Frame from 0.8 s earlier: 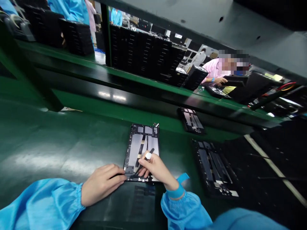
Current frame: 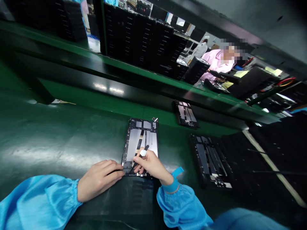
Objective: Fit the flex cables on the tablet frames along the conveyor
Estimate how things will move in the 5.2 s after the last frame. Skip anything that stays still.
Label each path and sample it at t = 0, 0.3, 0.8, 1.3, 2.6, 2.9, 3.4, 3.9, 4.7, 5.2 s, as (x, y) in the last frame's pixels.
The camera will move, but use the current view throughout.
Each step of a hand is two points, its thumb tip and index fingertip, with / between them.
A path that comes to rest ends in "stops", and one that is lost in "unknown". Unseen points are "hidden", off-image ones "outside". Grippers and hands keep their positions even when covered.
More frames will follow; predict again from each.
black tweezers: (141, 156) (140, 156) (141, 156) (151, 162) (157, 160) (155, 145) (173, 128) (172, 122) stops
open tablet frame: (141, 146) (141, 146) (141, 146) (141, 146) (141, 146) (133, 144) (113, 90) (109, 89) (63, 76) (63, 76)
thin flex cable with small board: hidden hidden hidden hidden hidden hidden (131, 101) (131, 101) (121, 93) (115, 61)
left hand: (120, 175)/(125, 174) (120, 175)/(125, 174) (113, 178)/(127, 176) (117, 174)/(128, 175) (116, 175)/(130, 173) (128, 172)/(135, 165) (112, 105)/(115, 101) (115, 107)/(120, 104) (120, 94)/(119, 91) (114, 62)/(113, 59)
right hand: (130, 157)/(135, 160) (129, 157)/(134, 160) (129, 157)/(135, 161) (143, 161)/(146, 165) (152, 155)/(153, 161) (155, 140)/(151, 142) (173, 122)/(168, 120) (172, 119)/(171, 117) (169, 121)/(169, 115) (169, 121)/(168, 115)

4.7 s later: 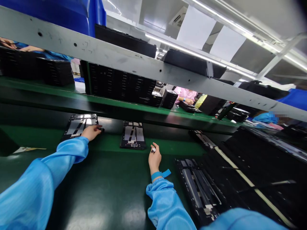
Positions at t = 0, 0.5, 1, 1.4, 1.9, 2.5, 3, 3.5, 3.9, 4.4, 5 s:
black tweezers: (153, 149) (154, 151) (147, 149) (141, 148) (134, 146) (147, 185) (151, 210) (117, 224) (115, 229) outside outside
open tablet frame: (133, 135) (133, 135) (133, 135) (133, 135) (123, 132) (119, 174) (119, 191) (122, 184) stops
thin flex cable with small board: (101, 130) (91, 108) (168, 155) hidden hidden hidden hidden hidden hidden hidden hidden
left hand: (103, 130)/(101, 127) (92, 106)/(93, 103) (181, 170)/(184, 164) (163, 155)/(166, 146) (112, 139)/(107, 133) (107, 191)/(108, 171) outside/(102, 194) (99, 228)/outside outside outside outside/(104, 228)

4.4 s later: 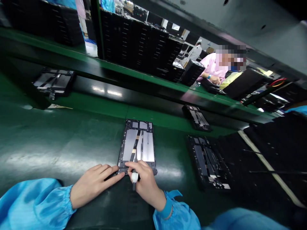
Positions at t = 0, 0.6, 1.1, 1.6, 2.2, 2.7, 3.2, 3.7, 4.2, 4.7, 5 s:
black tweezers: (135, 174) (146, 180) (151, 178) (142, 184) (152, 178) (139, 182) (150, 176) (139, 155) stops
left hand: (108, 174)/(124, 172) (110, 176)/(125, 171) (109, 176)/(124, 173) (111, 176)/(122, 174) (113, 219)/(123, 211) (116, 221)/(124, 209) (117, 218)/(124, 207) (114, 177)/(120, 175) (114, 177)/(120, 174) (114, 177)/(121, 174) (110, 178)/(123, 174)
right hand: (131, 171)/(123, 165) (137, 175)/(133, 173) (143, 173)/(140, 175) (133, 182)/(128, 180) (140, 178)/(141, 179) (129, 188)/(131, 190) (138, 175)/(140, 180) (128, 158)/(134, 158) stops

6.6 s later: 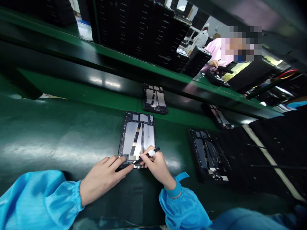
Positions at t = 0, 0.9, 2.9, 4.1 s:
black tweezers: (148, 155) (153, 122) hidden (140, 170)
open tablet frame: (137, 139) (93, 86) (29, 63) (29, 63)
open tablet frame: (155, 99) (155, 99) (136, 149) (138, 142)
left hand: (120, 171)/(130, 165) (102, 107)/(102, 100) (124, 170)/(126, 169) (126, 168)/(129, 166)
right hand: (140, 155)/(142, 158) (149, 117)/(149, 114) unknown

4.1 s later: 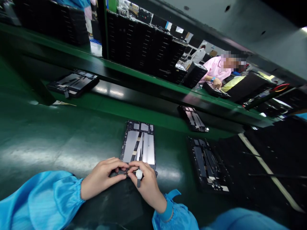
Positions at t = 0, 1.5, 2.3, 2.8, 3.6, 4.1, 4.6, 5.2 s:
black tweezers: (139, 174) (135, 176) (133, 177) (148, 178) (152, 180) (142, 186) (143, 180) (138, 186)
left hand: (126, 171)/(129, 169) (121, 174)/(125, 173) (109, 177)/(124, 174) (110, 177)/(124, 174) (110, 179)/(123, 175) (113, 180)/(123, 176) (114, 212)/(123, 208) (114, 214)/(124, 207)
right hand: (130, 172)/(128, 166) (133, 174)/(125, 165) (133, 175)/(123, 166) (138, 174)/(131, 167) (143, 174)/(140, 176) (132, 184)/(128, 182) (133, 181)/(134, 185) (127, 190)/(130, 193)

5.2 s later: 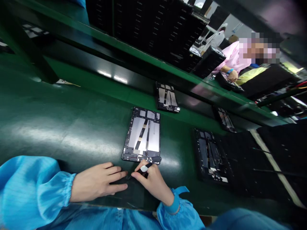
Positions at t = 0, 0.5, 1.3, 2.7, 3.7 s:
black tweezers: (142, 169) (148, 147) (143, 143) (152, 150) (154, 149)
left hand: (118, 190)/(128, 185) (122, 173)/(126, 171) (119, 160)/(126, 159) (119, 158)/(129, 159) (121, 160)/(133, 157)
right hand: (131, 172)/(134, 174) (139, 146)/(144, 150) (132, 144)/(136, 147) (144, 149)/(146, 151) (148, 146)/(149, 151)

